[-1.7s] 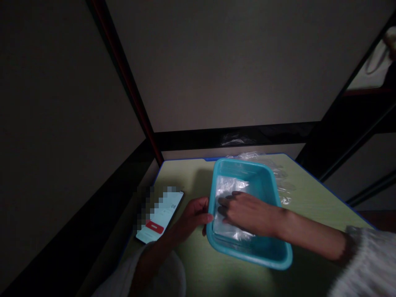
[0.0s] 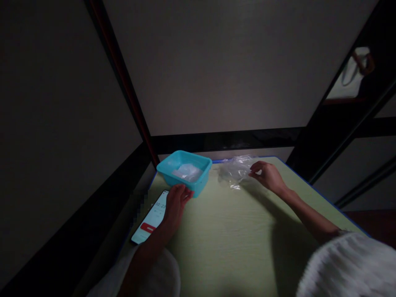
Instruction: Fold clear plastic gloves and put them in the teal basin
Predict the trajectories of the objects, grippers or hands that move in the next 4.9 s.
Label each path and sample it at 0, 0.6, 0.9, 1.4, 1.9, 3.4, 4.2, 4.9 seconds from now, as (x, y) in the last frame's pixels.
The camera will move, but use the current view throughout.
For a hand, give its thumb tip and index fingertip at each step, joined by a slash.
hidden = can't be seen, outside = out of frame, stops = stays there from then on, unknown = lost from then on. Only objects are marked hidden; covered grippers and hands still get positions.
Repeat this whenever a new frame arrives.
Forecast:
clear plastic glove: (236, 172) (254, 167) (229, 206) (234, 230) (231, 222) (237, 226) (242, 252) (240, 239)
left hand: (189, 185)/(185, 188) (215, 211)/(211, 213) (210, 200)/(214, 205) (214, 213)/(212, 213) (210, 205)/(205, 208) (227, 275)/(214, 267) outside/(254, 265) outside/(254, 265)
right hand: (250, 173)/(250, 175) (274, 154)/(262, 157) (241, 218)/(231, 213) (238, 210)/(234, 202) (242, 212)/(247, 211) (238, 215)/(235, 219) (221, 222)/(224, 219) (228, 192)/(227, 179)

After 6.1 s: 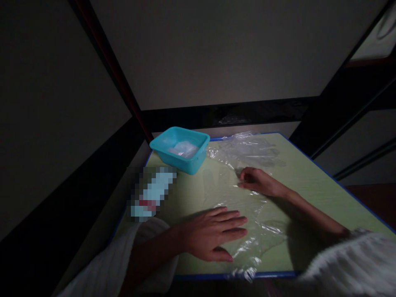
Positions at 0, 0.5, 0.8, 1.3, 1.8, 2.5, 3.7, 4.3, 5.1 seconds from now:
clear plastic glove: (243, 218) (245, 215) (246, 218) (245, 217) (235, 212) (241, 222) (232, 213) (232, 211) (236, 206)
left hand: (235, 266)/(247, 234) (236, 265)/(247, 233) (236, 265)/(247, 233) (230, 259)/(244, 227) (206, 205)/(222, 200) (235, 251)/(242, 216) (219, 217)/(216, 187) (225, 233)/(228, 199) (229, 222)/(239, 217)
right hand: (237, 184)/(243, 182) (248, 167)/(253, 158) (237, 187)/(227, 178) (235, 189)/(226, 174) (248, 211)/(247, 211) (234, 210)/(220, 187) (240, 202)/(232, 173) (247, 232)/(243, 228) (255, 223)/(251, 230)

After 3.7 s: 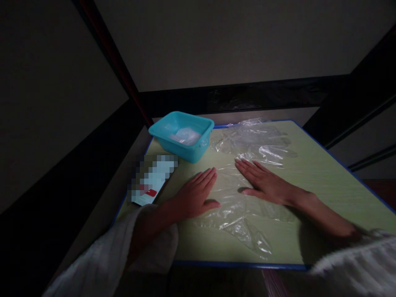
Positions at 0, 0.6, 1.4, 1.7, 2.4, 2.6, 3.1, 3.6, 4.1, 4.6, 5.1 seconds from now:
clear plastic glove: (234, 204) (233, 202) (239, 197) (241, 197) (242, 193) (242, 196) (242, 200) (242, 202) (241, 201) stops
left hand: (219, 207)/(218, 176) (225, 223)/(229, 189) (229, 213)/(241, 208) (228, 208)/(236, 204) (235, 257)/(249, 220) (230, 230)/(238, 197) (228, 219)/(231, 186) (229, 219)/(230, 191) (225, 209)/(226, 188) (222, 201)/(223, 187) (220, 200)/(223, 177)
right hand: (242, 192)/(236, 162) (249, 224)/(245, 220) (258, 216)/(253, 223) (241, 187)/(239, 187) (254, 170)/(252, 171) (257, 167)/(251, 167) (251, 173)/(236, 163) (252, 167)/(239, 160) (250, 167)/(237, 158) (247, 175)/(249, 170) (247, 185)/(234, 174)

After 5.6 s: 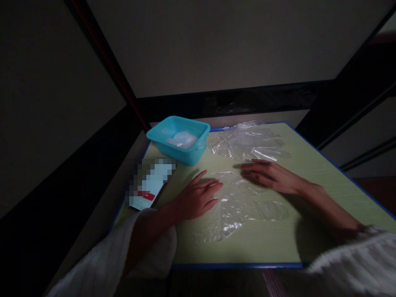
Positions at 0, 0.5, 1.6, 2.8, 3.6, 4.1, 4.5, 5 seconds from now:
clear plastic glove: (237, 203) (241, 217) (241, 221) (242, 212) (243, 200) (248, 206) (247, 207) (244, 205)
left hand: (218, 199)/(225, 188) (226, 220)/(234, 212) (206, 184)/(212, 176) (219, 198)/(221, 201) (224, 214)/(225, 216) (224, 209)/(226, 212) (226, 212)/(227, 215) (226, 215)/(225, 219)
right hand: (250, 176)/(238, 175) (244, 180)/(232, 175) (255, 174)/(242, 172) (257, 245)/(258, 247) (257, 205)/(257, 209) (282, 209)/(263, 195) (269, 215)/(252, 206) (274, 222)/(246, 216)

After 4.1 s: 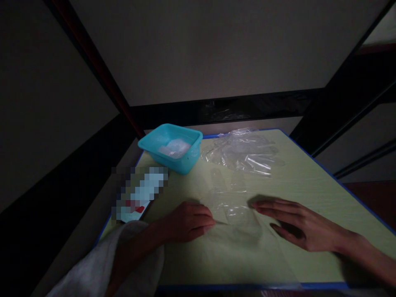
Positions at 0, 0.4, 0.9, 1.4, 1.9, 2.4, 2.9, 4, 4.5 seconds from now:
clear plastic glove: (237, 221) (235, 222) (232, 221) (232, 220) (229, 204) (225, 201) (225, 202) (222, 195) (223, 195)
left hand: (211, 226)/(214, 228) (213, 229)/(215, 231) (212, 232)/(213, 236) (214, 230)/(215, 236) (215, 213)/(211, 223) (214, 205)/(208, 206) (211, 205)/(205, 194) (231, 258)/(235, 214) (228, 257)/(233, 212)
right hand: (272, 224)/(251, 210) (258, 232)/(241, 221) (263, 238)/(234, 232) unknown

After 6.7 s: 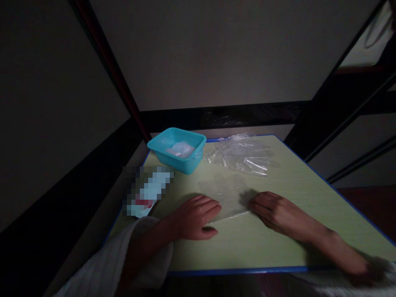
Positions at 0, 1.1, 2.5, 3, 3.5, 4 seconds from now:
clear plastic glove: (229, 198) (238, 221) (229, 203) (226, 216) (227, 215) (224, 209)
left hand: (215, 232)/(222, 211) (211, 201)/(206, 212) (194, 172)/(193, 177) (197, 182)/(195, 180) (207, 203)/(214, 193) (206, 202)/(215, 195)
right hand: (255, 209)/(248, 213) (251, 194)/(257, 200) (243, 188)/(250, 192) (261, 222)/(271, 227) (264, 223)/(251, 228) (259, 230)/(246, 226)

